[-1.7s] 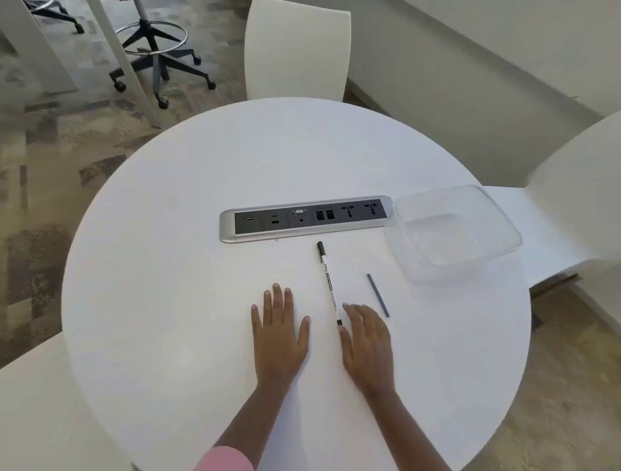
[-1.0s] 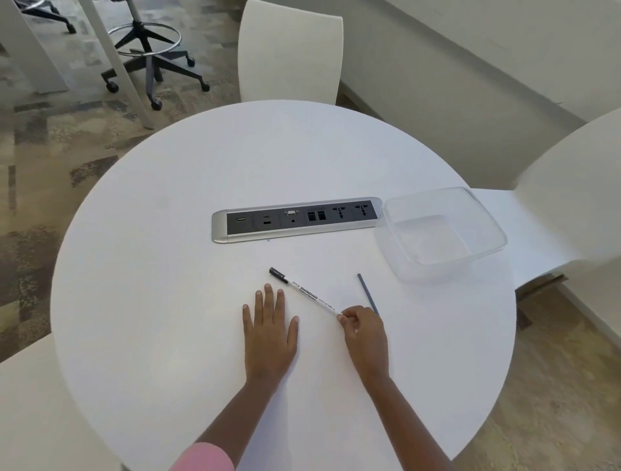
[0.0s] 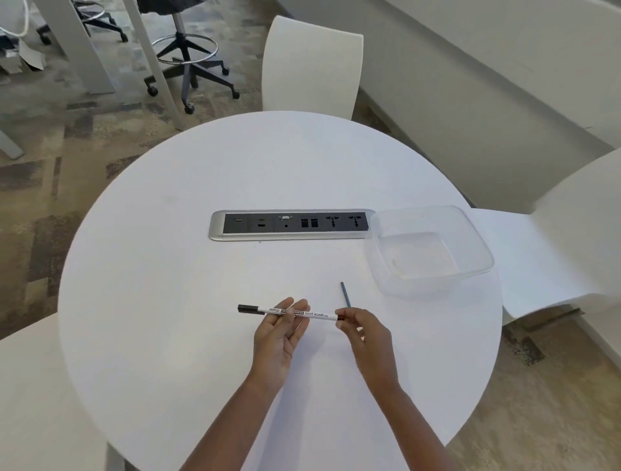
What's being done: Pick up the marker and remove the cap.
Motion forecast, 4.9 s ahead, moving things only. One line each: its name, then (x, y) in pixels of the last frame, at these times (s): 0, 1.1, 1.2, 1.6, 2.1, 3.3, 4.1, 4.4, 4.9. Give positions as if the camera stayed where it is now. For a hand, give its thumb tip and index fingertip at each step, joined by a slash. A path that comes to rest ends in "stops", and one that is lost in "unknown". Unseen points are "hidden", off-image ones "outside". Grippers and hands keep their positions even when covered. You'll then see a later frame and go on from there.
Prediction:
white marker with black tip cap: (289, 313) (279, 302) (279, 301) (283, 299) (279, 293) (278, 274) (281, 291) (288, 295) (295, 298)
black marker end cap: (341, 318) hidden hidden hidden hidden (335, 296) hidden hidden hidden
left hand: (292, 309)/(295, 300) (300, 300)/(304, 304) (300, 299)/(304, 304) (304, 297)/(308, 299) (293, 286)/(299, 285) (283, 264)/(291, 266) (288, 281)/(296, 286) (293, 285)/(299, 289) (259, 282)/(268, 271)
right hand: (341, 321)/(335, 314) (328, 315)/(330, 330) (330, 317)/(328, 334) (329, 315)/(329, 331) (332, 292)/(336, 299) (333, 296)/(332, 295) (335, 303)/(338, 326) (333, 314)/(341, 331) (351, 309)/(344, 312)

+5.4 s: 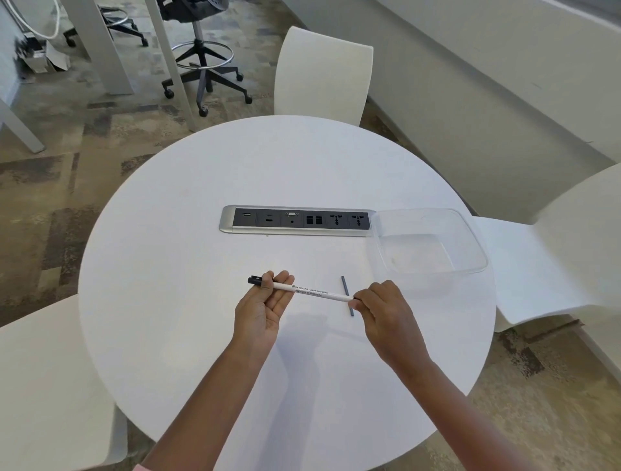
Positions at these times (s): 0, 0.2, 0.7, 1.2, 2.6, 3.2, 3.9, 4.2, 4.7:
white marker with black tip cap: (302, 290) (299, 291) (295, 287) (289, 283) (288, 288) (292, 290) (290, 286) (286, 281) (280, 279)
black marker end cap: hidden hidden hidden hidden (344, 296) (344, 296) (344, 296) (338, 292) (333, 289)
left hand: (272, 275)/(278, 274) (270, 275)/(277, 275) (268, 271)/(272, 269) (264, 268)/(266, 267) (260, 272)/(264, 272) (264, 272)/(268, 274) (260, 269)/(264, 270) (273, 267)/(286, 266) (296, 277)/(301, 276)
right hand: (356, 295)/(359, 306) (355, 298)/(352, 319) (344, 294)/(338, 309) (346, 286)/(349, 295) (344, 294)/(347, 299) (351, 299)/(342, 313) (335, 304)/(336, 290) (333, 295)/(334, 294) (331, 292)/(333, 295)

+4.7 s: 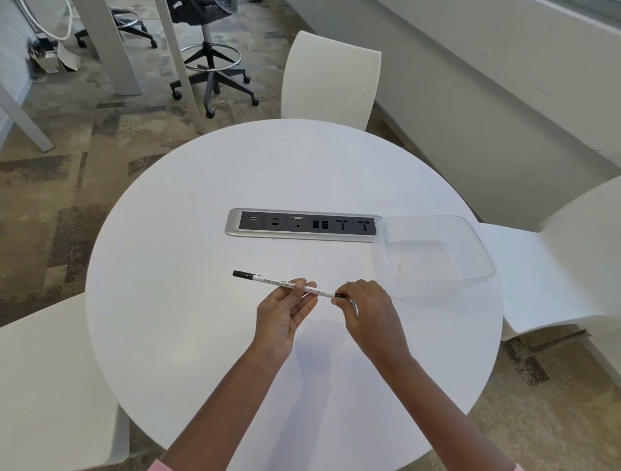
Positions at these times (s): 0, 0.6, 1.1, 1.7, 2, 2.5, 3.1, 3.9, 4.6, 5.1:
white marker with black tip cap: (286, 285) (283, 283) (288, 282) (285, 283) (284, 284) (285, 282) (297, 278) (274, 287) (275, 282) (258, 290)
left hand: (303, 283)/(308, 282) (301, 281)/(304, 280) (307, 281)/(311, 280) (304, 281)/(309, 281) (303, 281)/(306, 282) (304, 279)/(308, 280) (315, 275)/(319, 276) (315, 283)/(321, 287) (314, 284)/(320, 288) (296, 292)/(302, 297)
right hand: (337, 299)/(339, 302) (332, 303)/(335, 294) (347, 290)/(339, 302) (335, 292)/(335, 306) (334, 305)/(338, 298) (336, 297)/(338, 299) (335, 300)/(335, 293) (336, 296)/(327, 293) (337, 294)/(338, 314) (357, 306)/(354, 312)

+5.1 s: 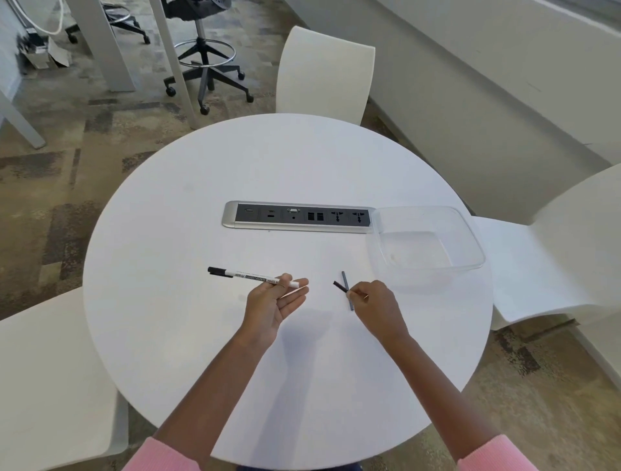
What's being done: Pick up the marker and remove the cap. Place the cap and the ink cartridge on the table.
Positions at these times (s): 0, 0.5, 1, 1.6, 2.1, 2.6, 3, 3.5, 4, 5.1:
white marker with black tip cap: (254, 277) (260, 288) (260, 287) (297, 285) (325, 275) (329, 274) (329, 282) (335, 280) (332, 283) (319, 276)
black marker end cap: (341, 286) (330, 291) (325, 296) stops
left hand: (292, 279)/(298, 284) (293, 288)/(297, 291) (292, 293)/(294, 293) (297, 305)/(307, 320) (279, 299)/(275, 291) (273, 300)/(266, 286) (273, 301)/(264, 281) stops
right hand: (352, 292)/(349, 299) (337, 297)/(337, 294) (332, 304)/(333, 303) (296, 288)/(295, 303) (315, 283)/(314, 290) (319, 278)/(314, 281) (316, 288)/(314, 288) (321, 286)/(316, 286) (317, 290)/(316, 287) (316, 299)/(319, 296)

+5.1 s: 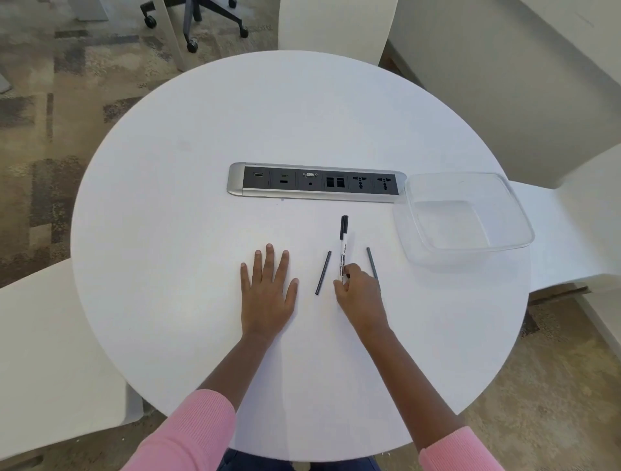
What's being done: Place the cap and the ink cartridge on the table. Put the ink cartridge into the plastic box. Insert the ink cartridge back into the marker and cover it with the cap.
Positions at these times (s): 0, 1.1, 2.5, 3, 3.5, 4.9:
white marker with black tip cap: (343, 254) (343, 264) (343, 264) (343, 264) (343, 264) (308, 271)
black ink cartridge: (323, 273) (310, 259) (439, 214) (444, 215) stops
left hand: (291, 281)/(280, 256) (290, 280)/(279, 257) (308, 262)/(297, 244) (308, 262)/(297, 243) (306, 267)/(296, 252) (320, 271)/(329, 277)
right hand: (340, 280)/(343, 276) (323, 269)/(317, 257) (454, 206)/(444, 208) (451, 203)/(445, 201) (401, 228)/(393, 227) (348, 276)/(341, 279)

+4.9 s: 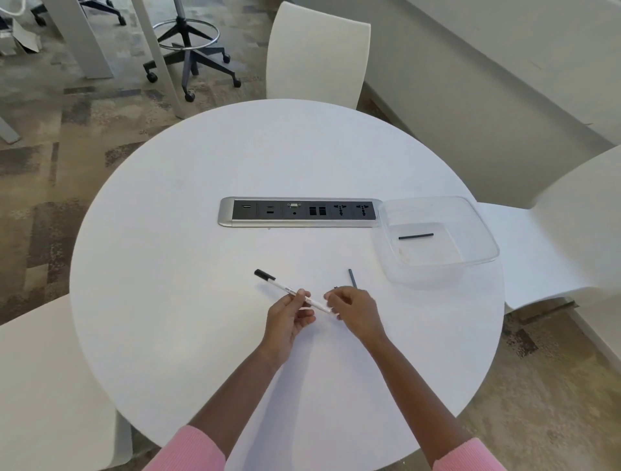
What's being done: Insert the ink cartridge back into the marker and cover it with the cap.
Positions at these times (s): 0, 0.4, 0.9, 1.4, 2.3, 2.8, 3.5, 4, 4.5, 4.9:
white marker with black tip cap: (293, 292) (280, 291) (286, 296) (292, 298) (294, 296) (288, 294) (284, 290) (282, 290) (281, 289) (284, 285)
black marker end cap: (340, 297) (340, 297) (340, 297) (340, 297) (340, 297) (341, 296) (343, 278) (337, 282) (338, 291) (338, 290)
blue-gray ink cartridge: (352, 280) (351, 286) (357, 267) (357, 271) hidden hidden hidden hidden hidden hidden
left hand: (303, 292)/(312, 297) (292, 286)/(298, 290) (299, 285)/(305, 288) (305, 285)/(312, 290) (308, 283)/(315, 288) (302, 282)/(307, 286) (300, 280)/(304, 283) (299, 280)/(303, 283) (301, 282)/(305, 287) (305, 280)/(309, 285)
right hand: (330, 296)/(324, 299) (360, 298)/(360, 293) (346, 276)/(343, 270) (344, 275)/(341, 270) (332, 292)/(328, 268) (343, 302)/(348, 295) (353, 288)/(352, 285) (352, 291)/(347, 286) stops

